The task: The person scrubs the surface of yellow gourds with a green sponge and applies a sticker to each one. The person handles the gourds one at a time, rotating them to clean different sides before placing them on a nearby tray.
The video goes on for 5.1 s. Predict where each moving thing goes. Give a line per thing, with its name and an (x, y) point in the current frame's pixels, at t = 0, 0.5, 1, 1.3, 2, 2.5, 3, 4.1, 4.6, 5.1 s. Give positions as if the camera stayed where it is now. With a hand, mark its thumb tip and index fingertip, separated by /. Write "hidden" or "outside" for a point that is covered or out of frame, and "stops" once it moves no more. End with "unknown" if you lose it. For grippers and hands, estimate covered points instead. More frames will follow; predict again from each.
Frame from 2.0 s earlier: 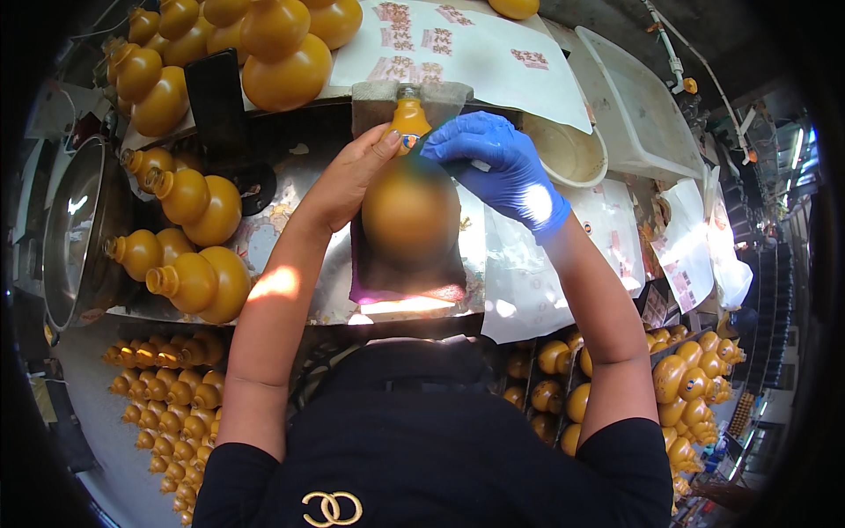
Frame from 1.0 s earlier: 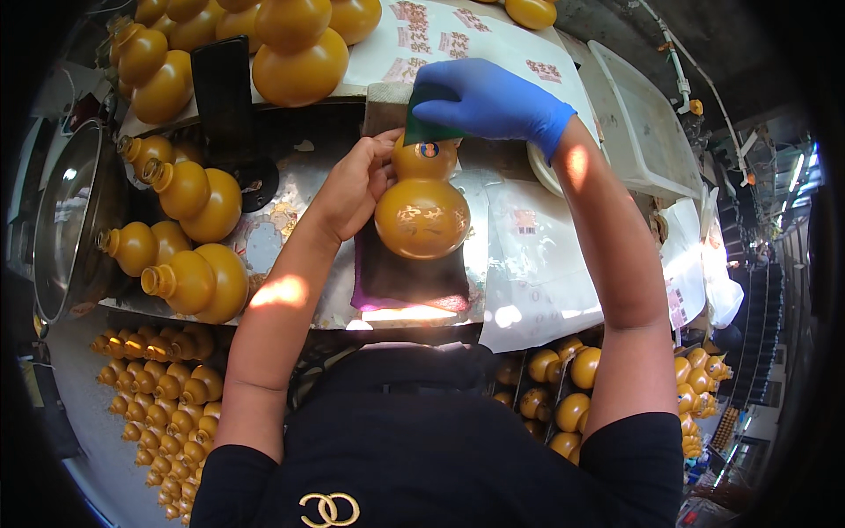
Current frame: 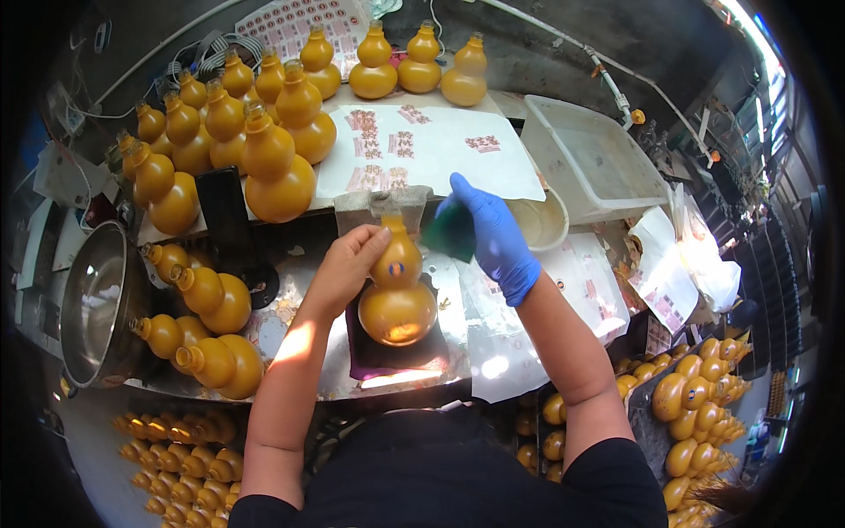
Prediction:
yellow gourd-shaped bottle: (397, 290) (394, 343) (491, 366) (691, 469) (681, 458) hidden hidden hidden hidden hidden
yellow gourd-shaped bottle: (224, 364) (224, 364) (224, 364) (224, 364) (224, 364) (224, 362) (161, 349) (93, 287) (83, 294) (65, 308)
green scraper pad: (449, 231) (509, 341) (566, 460) (689, 467) (684, 473) (516, 403) (449, 374) (437, 375) (453, 368) (402, 405)
left hand: (388, 233)/(393, 239) (411, 315)/(391, 278) (453, 361)/(444, 253) (487, 363)/(509, 296) (493, 405)/(517, 360) (182, 359)/(168, 350) (90, 372)/(90, 369) (81, 294)/(82, 290) (71, 297)/(67, 295) unknown
right hand: (457, 188)/(441, 208) (418, 310)/(402, 298) (596, 415)/(599, 395) (724, 428)/(719, 429) (712, 449)/(724, 433) (517, 349)/(513, 325) (426, 326)/(416, 307) (421, 325)/(416, 320) (434, 320)/(425, 308) (370, 358)/(361, 316)

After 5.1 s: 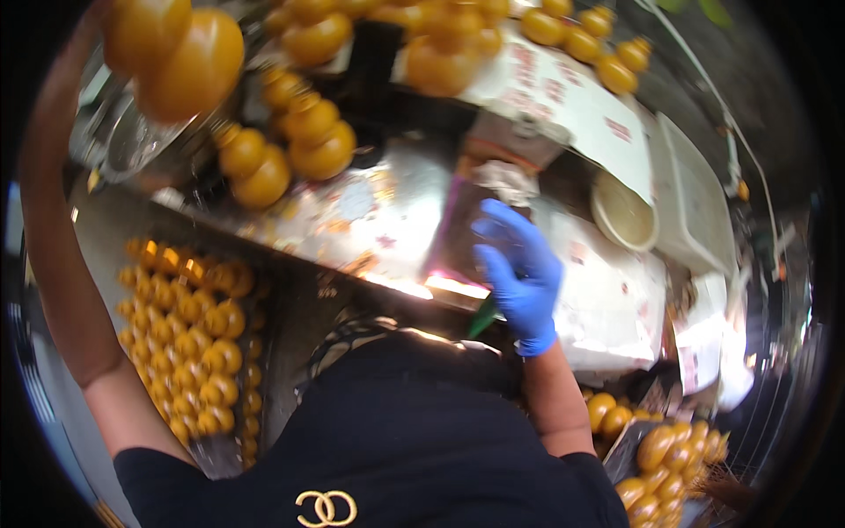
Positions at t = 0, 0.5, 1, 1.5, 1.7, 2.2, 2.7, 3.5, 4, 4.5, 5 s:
yellow gourd-shaped bottle: (174, 53) (519, 197) (531, 186) (482, 167) (500, 196) (507, 186) (509, 186) (517, 186) (518, 188) (517, 187) (511, 185)
green scraper pad: (485, 314) (520, 282) (540, 268) (491, 260) (522, 327) (583, 344) (560, 342) (560, 379) (554, 380) (549, 377) (538, 409)
barcode label sticker: (589, 266) (589, 266) (589, 266) (589, 266) (589, 266) (589, 266) (589, 266) (581, 347) (576, 354) (574, 351) (562, 378)
left hand: outside (526, 171)/(529, 122) (522, 233)/(543, 195) (483, 219)/(504, 180) (490, 231)/(527, 186) (489, 225)/(519, 176) (495, 225)/(519, 176) (499, 224)/(528, 177) (499, 222)/(527, 176) (498, 221)/(524, 173) (494, 229)/(506, 159)
right hand: (479, 254)/(494, 210) (507, 223)/(529, 194) (547, 201)/(553, 189) (493, 198)/(510, 179) (546, 255)/(564, 232) (615, 316)/(620, 297) (589, 308)/(592, 278) (587, 354)/(570, 349) (574, 359)/(564, 350) (571, 355)/(560, 357) (566, 385)/(558, 381)

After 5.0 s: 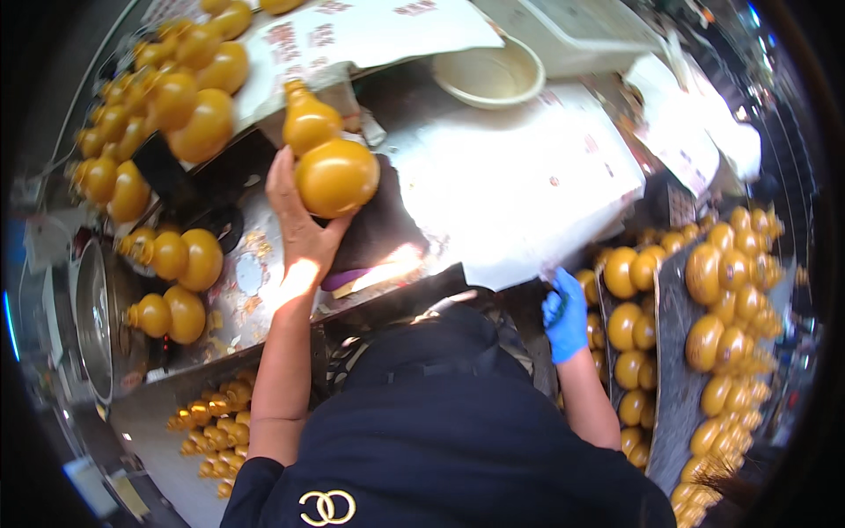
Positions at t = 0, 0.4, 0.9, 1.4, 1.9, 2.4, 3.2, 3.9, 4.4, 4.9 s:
green scraper pad: (554, 312) (556, 255) (416, 208) (423, 199) (420, 216) (429, 219) (424, 221) (425, 227) (422, 220) (422, 180)
barcode label sticker: (548, 273) (514, 193) (306, 200) (328, 196) stops
left hand: (351, 205)/(290, 150) (357, 208)/(295, 154) (353, 213)/(293, 158) (313, 178)/(305, 158) (317, 173)/(310, 158) (331, 198)/(308, 159) (320, 185)/(309, 157) (311, 183)/(309, 158) (310, 180)/(303, 154) (307, 188)/(300, 155)
right hand: (564, 270)/(555, 271) (532, 194)/(535, 195) (346, 171)/(353, 168) (350, 145)/(358, 142) (340, 166)/(359, 169) (351, 188)/(354, 160) (344, 176)/(357, 164) (348, 170)/(363, 170) (346, 168)/(358, 164) (417, 133)/(393, 137)

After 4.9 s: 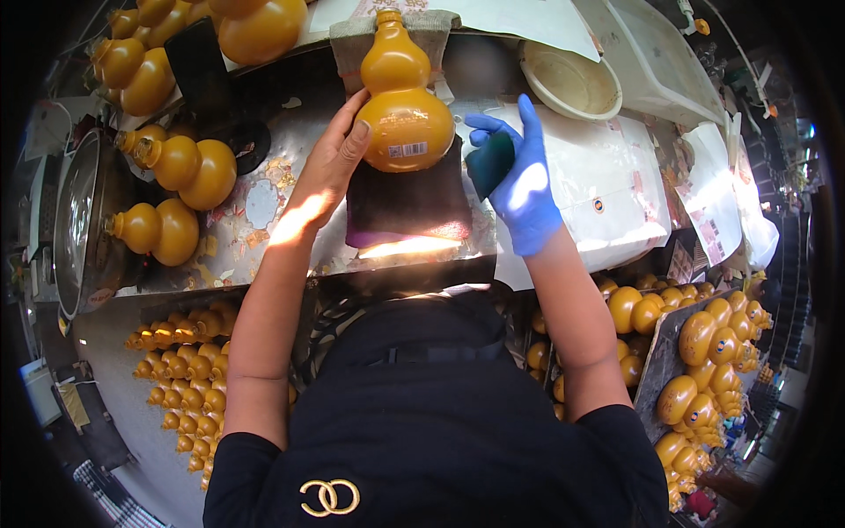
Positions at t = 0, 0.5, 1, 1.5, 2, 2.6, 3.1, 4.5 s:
green scraper pad: (490, 162) (454, 153) (424, 160) (470, 170) (470, 117) (462, 133) (421, 158) (462, 122)
left hand: (377, 129)/(365, 92) (387, 129)/(367, 90) (363, 106)/(370, 93) (395, 107)/(376, 94) (377, 106)/(366, 89) (360, 104)/(369, 93) (361, 102)/(378, 90) (377, 105)/(371, 91)
right hand: (503, 114)/(472, 108) (444, 154)/(468, 132) (438, 169)/(429, 159) (420, 108)/(427, 122) (473, 102)/(468, 97) (446, 147)/(457, 132) (431, 192)/(413, 187) (456, 113)/(477, 104)

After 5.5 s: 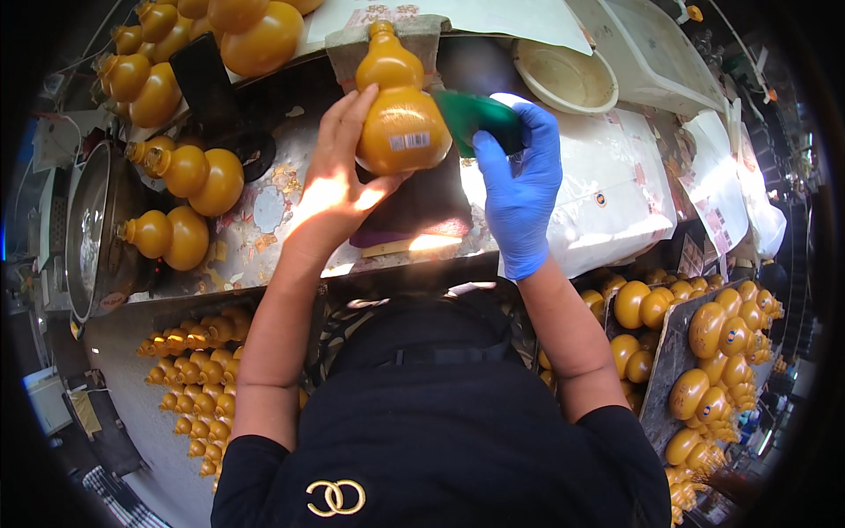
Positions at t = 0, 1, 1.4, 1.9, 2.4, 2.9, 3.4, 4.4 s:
yellow gourd-shaped bottle: (399, 108) (397, 117) (383, 122) (391, 115) stops
green scraper pad: (475, 121) (462, 147) (446, 124) (589, 266) (590, 286) (578, 302) (568, 323) (525, 209)
barcode label sticker: (409, 135) (405, 152) (386, 159) (414, 138) hidden hidden hidden hidden
small round blue sticker: (599, 199) (599, 199) (599, 199) (599, 199) (599, 199) (607, 269) (606, 277) (458, 129)
left hand: (404, 172)/(378, 91) (371, 115)/(371, 96) (351, 116)/(350, 103) (393, 169)/(364, 92) (406, 163)/(384, 94) (404, 163)/(380, 96) (500, 271)/(512, 225) (435, 149)/(429, 147)
right hand: (483, 137)/(502, 105) (461, 142)/(474, 136) (449, 123)/(467, 109) (605, 213)/(597, 205) (609, 248)/(593, 263) (604, 264)/(584, 261) (599, 273)/(586, 273) (478, 137)/(476, 140)

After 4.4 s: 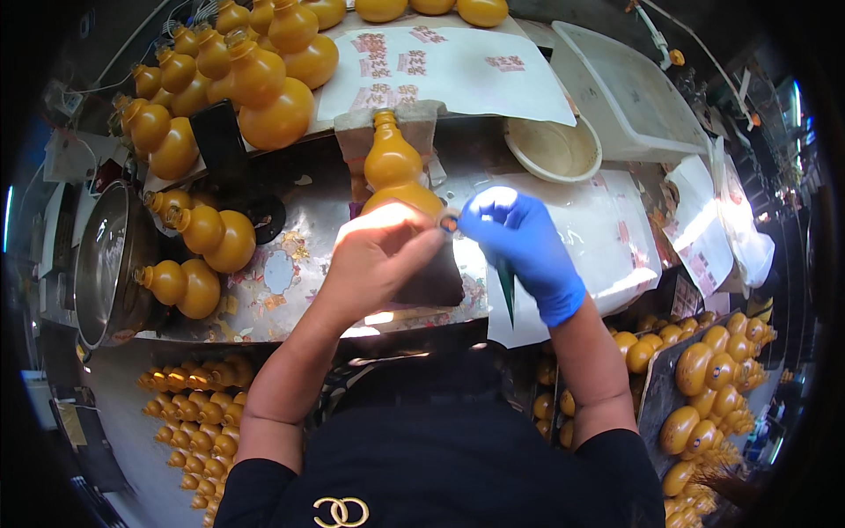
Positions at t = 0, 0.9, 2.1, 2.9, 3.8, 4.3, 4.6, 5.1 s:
yellow gourd-shaped bottle: (397, 185) (401, 201) stops
green scraper pad: (507, 285) (516, 193) (478, 219) (458, 223) stops
small round blue sticker: (449, 223) (443, 162) (404, 170) (397, 166) stops
left hand: (430, 235)/(425, 231) (406, 262)/(406, 198) (388, 163)/(380, 149) (385, 158)/(383, 150) (383, 155)/(386, 151) (383, 159)/(385, 152) (379, 142)/(386, 150) (385, 160)/(385, 151)
right hand: (467, 224)/(466, 225) (453, 161)/(458, 162) (422, 147)/(425, 168) (402, 155)/(411, 177) (402, 154)/(411, 178) (406, 155)/(407, 176) (405, 144)/(410, 175) (400, 161)/(412, 172)

